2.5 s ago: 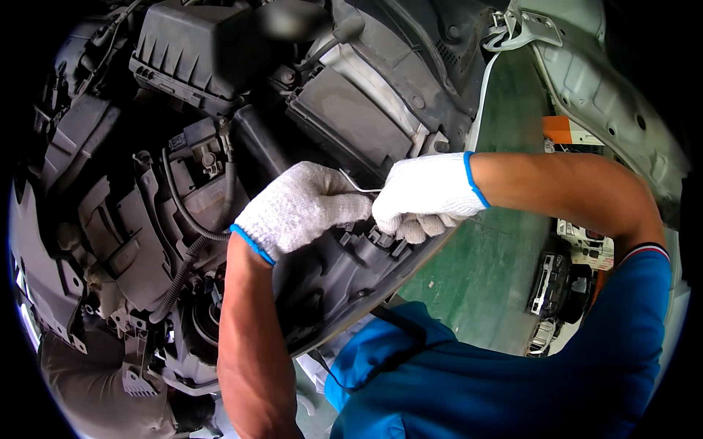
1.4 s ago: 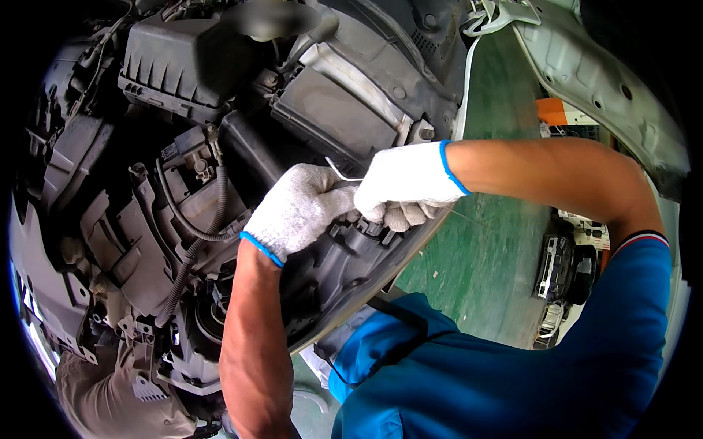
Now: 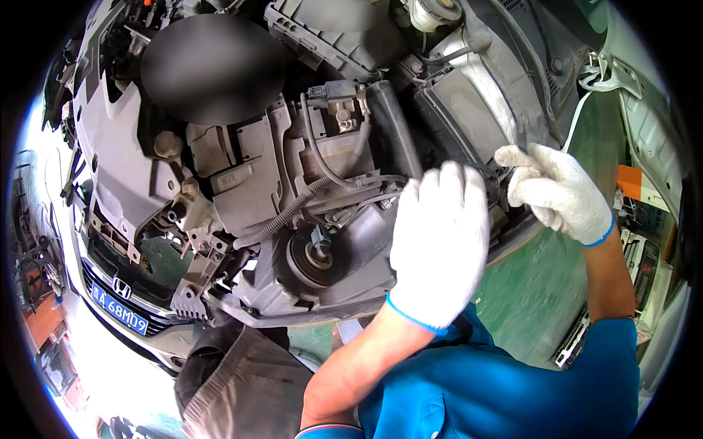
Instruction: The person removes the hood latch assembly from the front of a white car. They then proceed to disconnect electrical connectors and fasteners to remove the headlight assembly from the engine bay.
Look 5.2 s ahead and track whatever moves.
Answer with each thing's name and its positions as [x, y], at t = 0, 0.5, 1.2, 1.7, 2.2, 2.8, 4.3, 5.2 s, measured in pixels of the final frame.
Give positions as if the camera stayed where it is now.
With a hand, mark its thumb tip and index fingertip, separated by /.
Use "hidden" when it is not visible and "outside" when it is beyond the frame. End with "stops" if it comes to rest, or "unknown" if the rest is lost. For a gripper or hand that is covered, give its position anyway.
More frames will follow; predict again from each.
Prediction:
flat metal pry tool with forked end: [525, 159] [514, 187] [531, 187] [515, 187] [456, 216] [276, 293] [256, 321] [257, 316]
left hand: [476, 219]/[472, 178] [347, 250]/[344, 228] [412, 159]/[406, 150] [305, 209]/[305, 190] [296, 253]/[302, 230] [246, 275]/[273, 238] [211, 297]/[231, 289] [208, 293]/[230, 276]
right hand: [524, 188]/[506, 160] [518, 207]/[495, 169] [529, 205]/[505, 176] [533, 209]/[504, 175] [495, 242]/[448, 193] [335, 293]/[326, 277] [333, 223]/[334, 221] [337, 219]/[340, 213]

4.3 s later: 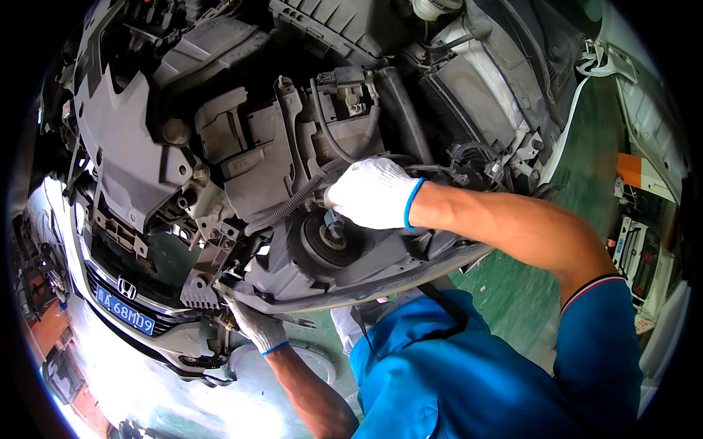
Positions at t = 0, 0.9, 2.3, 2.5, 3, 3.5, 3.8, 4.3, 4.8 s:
flat metal pry tool with forked end: [267, 312] [267, 307] [262, 292] [283, 293] [298, 299] [319, 296] [321, 295] [310, 295] [316, 290]
left hand: [220, 289]/[241, 280] [217, 285]/[238, 267] [229, 314]/[207, 275] [249, 326]/[227, 302] [271, 342]/[254, 314] [313, 331]/[291, 312] [313, 303]/[299, 291] [301, 292]/[290, 280] [314, 294]/[300, 280]

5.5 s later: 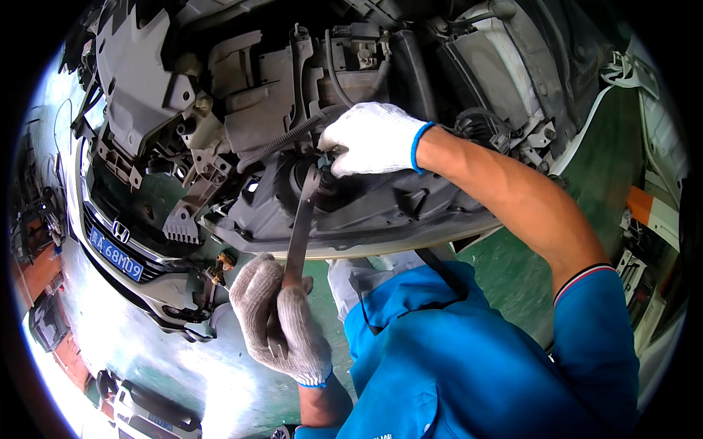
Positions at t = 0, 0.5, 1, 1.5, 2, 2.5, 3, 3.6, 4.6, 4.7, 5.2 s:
flat metal pry tool with forked end: [294, 263] [308, 262] [295, 257] [279, 290] [305, 320] [495, 226] [569, 203] [549, 186] [527, 205] [522, 209] [488, 219]
black headlight assembly: [371, 209] [371, 209] [371, 209] [371, 209] [371, 209] [371, 209] [393, 197] [394, 200] [372, 241] [372, 241] [365, 269]
blue headlight bulb plug: [325, 161] [323, 163] [325, 158] [329, 161] [322, 139] [322, 151] stops
left hand: [291, 292]/[265, 262] [300, 287]/[289, 269] [277, 279]/[272, 259] [262, 340]/[251, 313] [253, 365]/[257, 352] [355, 336]/[334, 288] [198, 227]/[213, 214] [194, 225]/[200, 212] [203, 289]/[220, 268] [218, 285]/[233, 268] [246, 308]/[257, 295]
right hand: [341, 167]/[333, 146] [340, 167]/[334, 151] [343, 158]/[328, 147] [343, 155]/[338, 149] [357, 142]/[350, 130] [499, 240]/[434, 274] [550, 194]/[544, 178] [531, 207]/[544, 177] [512, 233]/[525, 194] [507, 236]/[519, 197] [482, 243]/[491, 202]

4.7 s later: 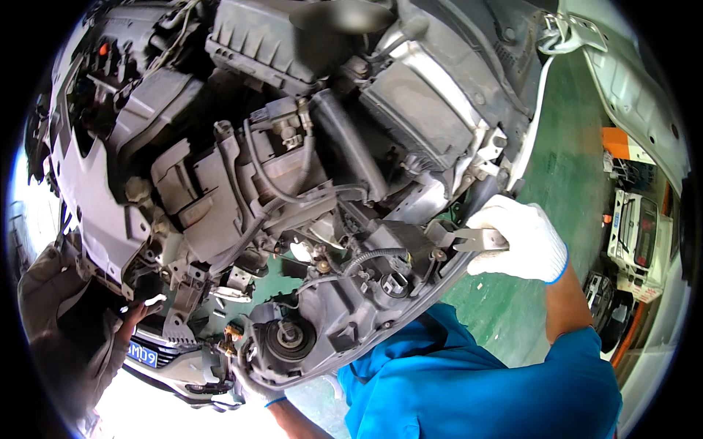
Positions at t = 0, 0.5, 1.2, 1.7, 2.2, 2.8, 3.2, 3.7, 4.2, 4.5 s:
flat metal pry tool with forked end: [483, 239] [450, 262] [460, 260] [442, 238] [302, 295] [314, 250] [315, 251] [328, 262] [327, 256] [341, 256]
black headlight assembly: [351, 302] [356, 324] [347, 310] [329, 307] [315, 323] [316, 324] [316, 330] [316, 336] [321, 333] [326, 328]
left hand: [230, 365]/[239, 346] [261, 378]/[269, 363] [265, 373]/[251, 356] [262, 381]/[239, 366] [258, 381]/[235, 367] [265, 391]/[241, 379] [267, 399]/[241, 388] [265, 409]/[243, 398] [272, 404]/[247, 396] [276, 401]/[251, 391]
right hand: [474, 271]/[478, 228] [449, 286]/[449, 244] [458, 282]/[454, 245] [451, 259]/[446, 231] [307, 298]/[285, 293] [318, 275]/[324, 264] [330, 285]/[341, 274] [342, 298]/[353, 281] [343, 286]/[347, 281] [357, 290]/[356, 281]

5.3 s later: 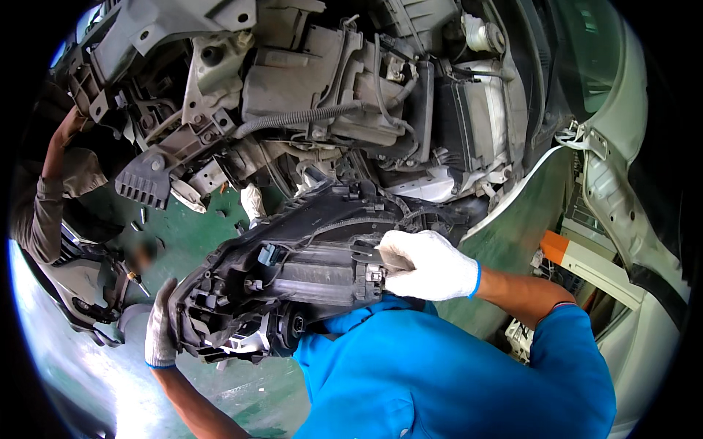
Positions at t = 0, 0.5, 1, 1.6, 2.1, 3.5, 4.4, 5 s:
flat metal pry tool with forked end: [382, 256] [396, 253] [406, 242] [406, 238] [409, 236] [496, 206] [463, 170] [257, 196]
black headlight assembly: [308, 274] [302, 274] [290, 278] [289, 276] [305, 272] [311, 276] [267, 294] [265, 300]
left hand: [162, 300]/[174, 284] [162, 312]/[186, 275] [159, 316]/[179, 277] [181, 336]/[180, 267] [192, 326]/[191, 270] [178, 327]/[174, 264] [184, 358]/[155, 283] [188, 355]/[160, 285]
right hand: [392, 282]/[388, 261] [393, 274]/[407, 263] [401, 274]/[402, 256] [393, 270]/[403, 259] [398, 271]/[391, 248] [541, 279]/[506, 218] outside/[527, 59] [218, 171]/[260, 228]

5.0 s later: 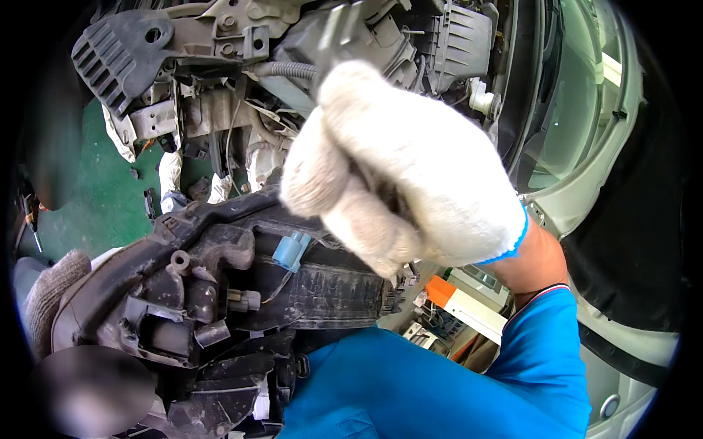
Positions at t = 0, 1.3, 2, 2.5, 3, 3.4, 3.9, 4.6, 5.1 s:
flat metal pry tool with forked end: [357, 154] [233, 246] [241, 243] [212, 249] [486, 226] [404, 282] [414, 290] [415, 260] [368, 310]
black headlight assembly: [236, 311] [214, 341] [234, 332] [234, 324] [256, 309] [263, 308] [275, 299] [268, 285] [273, 274]
left hand: [133, 410]/[63, 248] [122, 401]/[60, 255] [127, 412]/[61, 264] [118, 408]/[59, 260] [118, 403]/[82, 260] [117, 403]/[84, 263] [112, 391]/[89, 264] [100, 346]/[90, 258] [91, 318]/[92, 240]
right hand: [327, 82]/[303, 202] [244, 308]/[239, 303] [212, 249]/[270, 306] [205, 259]/[278, 315] [433, 294]/[388, 225] [386, 306]/[370, 259] [401, 300]/[389, 268] [404, 276]/[402, 254] [336, 320]/[349, 280]

